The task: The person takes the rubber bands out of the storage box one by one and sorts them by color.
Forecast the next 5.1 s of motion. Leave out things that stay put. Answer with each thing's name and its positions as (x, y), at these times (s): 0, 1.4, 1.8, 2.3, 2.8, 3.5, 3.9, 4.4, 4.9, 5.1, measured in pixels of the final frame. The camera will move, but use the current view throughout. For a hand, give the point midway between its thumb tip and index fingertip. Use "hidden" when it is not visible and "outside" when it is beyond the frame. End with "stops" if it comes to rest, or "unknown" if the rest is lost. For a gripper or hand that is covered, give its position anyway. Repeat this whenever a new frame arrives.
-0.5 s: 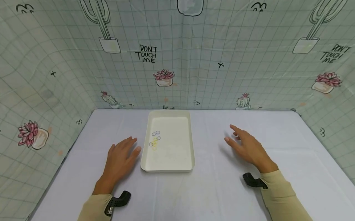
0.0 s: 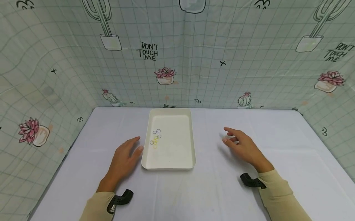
left hand: (143, 141) (153, 138) stops
right hand: (225, 133) (201, 128) (192, 123) (177, 122) (165, 127) (162, 126) (160, 129) (160, 129) (161, 128) (163, 127)

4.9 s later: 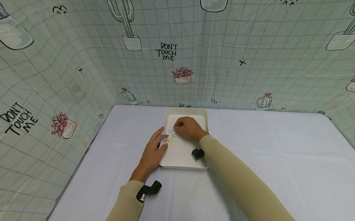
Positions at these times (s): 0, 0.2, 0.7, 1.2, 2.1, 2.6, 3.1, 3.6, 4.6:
small purple rubber band: (174, 128) (176, 126) (176, 120) (187, 117) (209, 126) (220, 130) (225, 131) stops
right hand: (176, 128) (178, 126) (177, 119) (189, 116) (210, 125) (221, 130) (225, 130) stops

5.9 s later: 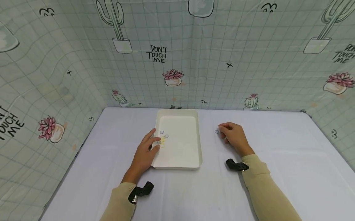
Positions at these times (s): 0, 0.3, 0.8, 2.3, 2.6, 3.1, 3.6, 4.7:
right hand: (219, 127) (219, 126) (214, 125) (194, 118) (188, 117) (175, 124) (170, 128) (169, 135)

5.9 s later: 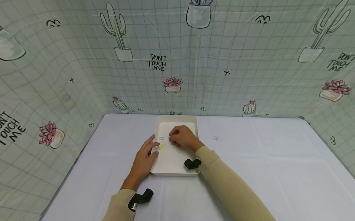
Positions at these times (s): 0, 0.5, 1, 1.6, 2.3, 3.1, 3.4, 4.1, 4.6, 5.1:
small purple rubber band: (170, 138) (170, 136) (171, 131) (179, 127) (194, 131) (218, 130) (222, 130) (224, 135) stops
right hand: (172, 137) (171, 135) (173, 130) (180, 126) (196, 130) (219, 127) (224, 128) (225, 134) stops

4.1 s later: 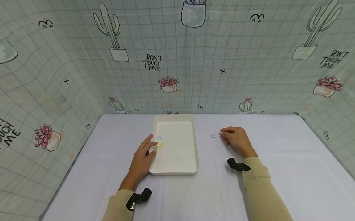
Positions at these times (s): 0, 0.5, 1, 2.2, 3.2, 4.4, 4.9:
right hand: (222, 132) (221, 134) (221, 134) (225, 131) (218, 129) (199, 128) (190, 125)

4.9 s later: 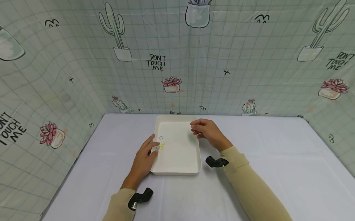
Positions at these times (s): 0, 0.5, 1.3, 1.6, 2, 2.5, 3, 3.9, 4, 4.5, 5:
small purple rubber band: (161, 138) (161, 138) (161, 138) (161, 138) (161, 138) (161, 136) (161, 136) (163, 131) (163, 129) (171, 122) (184, 127)
right hand: (193, 125) (183, 124) (171, 129) (166, 132) (163, 134) (162, 135) (164, 136) (165, 129) (165, 129) (172, 121) (185, 125)

